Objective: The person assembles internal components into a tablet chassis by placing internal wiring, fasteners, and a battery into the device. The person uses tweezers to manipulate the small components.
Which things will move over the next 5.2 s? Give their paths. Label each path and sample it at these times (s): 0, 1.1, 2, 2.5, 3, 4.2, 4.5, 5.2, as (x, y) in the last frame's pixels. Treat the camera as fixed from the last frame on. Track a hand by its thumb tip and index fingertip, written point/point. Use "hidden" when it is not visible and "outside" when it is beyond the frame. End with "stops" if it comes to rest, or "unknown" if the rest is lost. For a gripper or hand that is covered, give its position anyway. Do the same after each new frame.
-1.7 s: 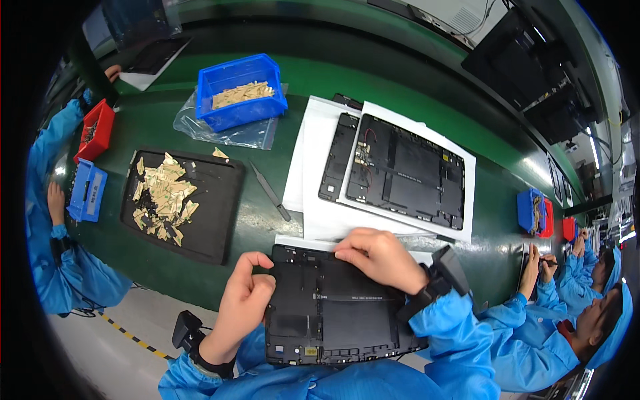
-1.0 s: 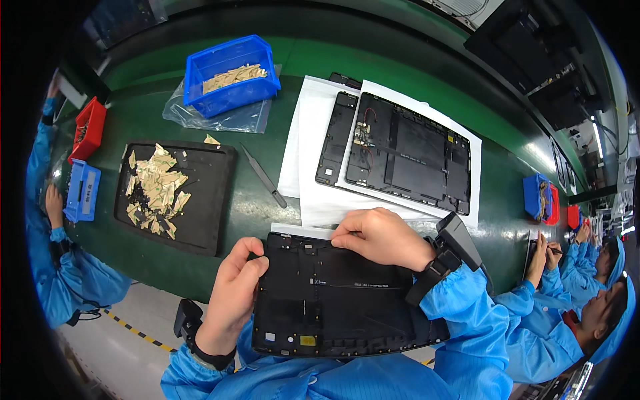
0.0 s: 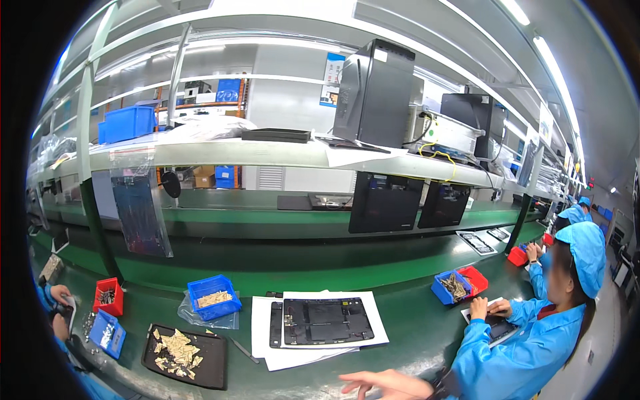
black tablet chassis: (327, 321) (327, 321) (327, 321) (327, 326) (345, 315) (313, 396) (315, 399) (311, 396)
white protective sheet: (376, 316) (376, 316) (377, 321) (326, 294) (322, 274) outside outside outside
left hand: outside (212, 302)/(203, 270) (280, 355)/(279, 351) (285, 335)/(282, 324) (294, 348)/(292, 343) (281, 386)/(276, 377) (279, 392)/(274, 385) (261, 376)/(256, 369)
right hand: outside/(341, 379) (370, 135)/(359, 148) (371, 297)/(377, 299) (363, 295)/(370, 294) (390, 288)/(390, 284) (333, 378)/(333, 374) (318, 375)/(316, 369) (332, 373)/(331, 369)

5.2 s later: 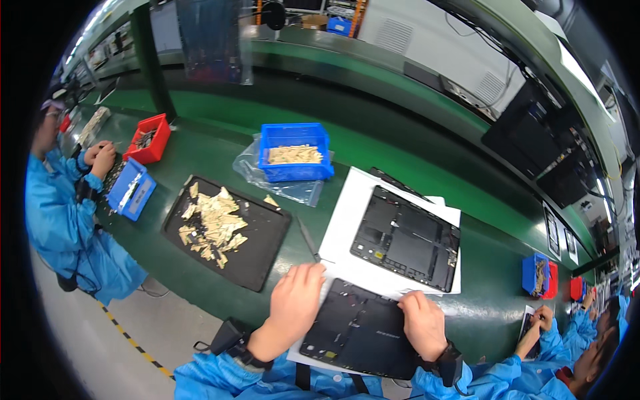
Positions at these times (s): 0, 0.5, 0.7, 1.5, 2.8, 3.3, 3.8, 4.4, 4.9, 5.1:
white protective sheet: (325, 365) (308, 322) (310, 317) (299, 317) stops
small adhesive flex cable: hidden hidden hidden (367, 290) (354, 275) (357, 246) (335, 275) (319, 271) (308, 269) (220, 219)
left hand: (320, 284)/(318, 274) (232, 221)/(226, 215) (236, 216)/(227, 212) (360, 309)/(363, 294) (337, 257)/(338, 257) (321, 220)/(324, 207) (321, 274)/(327, 268) (306, 286)/(316, 277) (288, 273)/(295, 262) (229, 233)/(225, 217)
right hand: (401, 309)/(403, 305) (401, 312)/(403, 307) (391, 319)/(390, 313) (373, 301)/(380, 295) (367, 283)/(371, 279) (367, 257)/(367, 253) (342, 280)/(336, 284) (329, 275)/(323, 282) (313, 270)/(310, 275) (321, 223)/(321, 223)

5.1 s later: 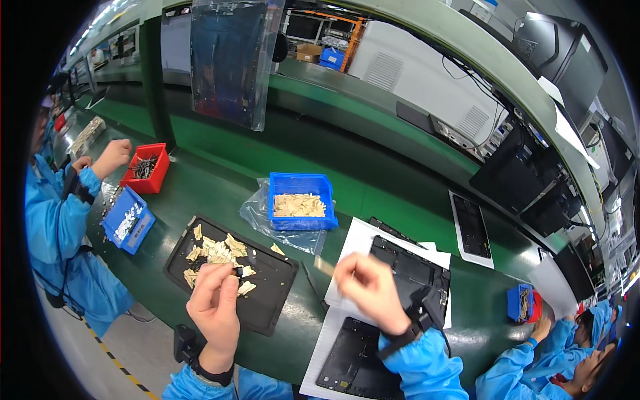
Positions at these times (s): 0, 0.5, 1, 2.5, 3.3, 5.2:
small adhesive flex cable: (238, 271) (343, 332) (376, 347) (362, 329) stops
left hand: (247, 284)/(244, 270) (337, 335)/(331, 295) (359, 353)/(358, 333) (336, 348)/(353, 335) stops
right hand: (334, 275)/(334, 275) (364, 327)/(363, 315) (383, 348)/(385, 345) (368, 331)/(373, 331) (368, 332)/(373, 331) (362, 333)/(370, 332)

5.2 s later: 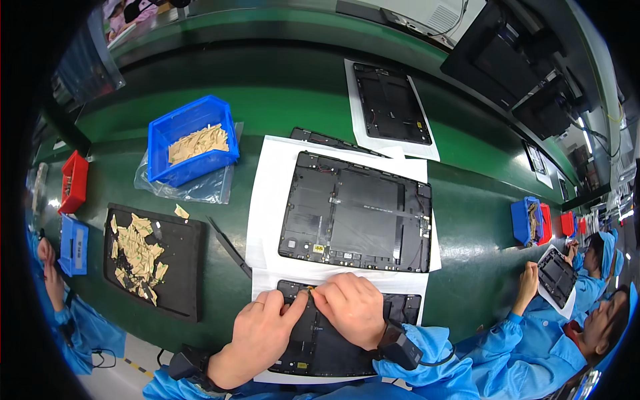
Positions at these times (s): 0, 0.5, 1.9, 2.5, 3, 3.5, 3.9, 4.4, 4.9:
black tablet chassis: (342, 333) (342, 333) (342, 333) (339, 337) (367, 398) (470, 154) (429, 89) (419, 98) (419, 98)
black tablet chassis: (391, 103) (391, 103) (391, 103) (391, 103) (391, 103) (391, 103) (391, 103) (284, 75) (270, 314)
white protective sheet: (264, 284) (264, 284) (264, 284) (264, 343) (375, 395) (466, 38) (395, 86) (369, 68) (369, 68)
white protective sheet: (397, 148) (397, 148) (397, 148) (397, 148) (397, 148) (397, 148) (397, 148) (242, 86) (286, 333)
left hand: (287, 316)/(303, 297) (293, 319)/(315, 293) (294, 313)/(289, 307) (279, 322)/(273, 312) (262, 365)/(243, 344) (290, 304)/(249, 245) (324, 306)/(326, 292) (340, 326)/(346, 314) (305, 295)/(308, 251)
right hand: (316, 295)/(325, 293) (333, 289)/(337, 281) (310, 290)/(323, 284) (310, 291)/(316, 282) (441, 373)/(467, 286) (505, 181)/(505, 182) (427, 108)/(430, 114) (345, 106)/(356, 105) (411, 273)/(390, 257)

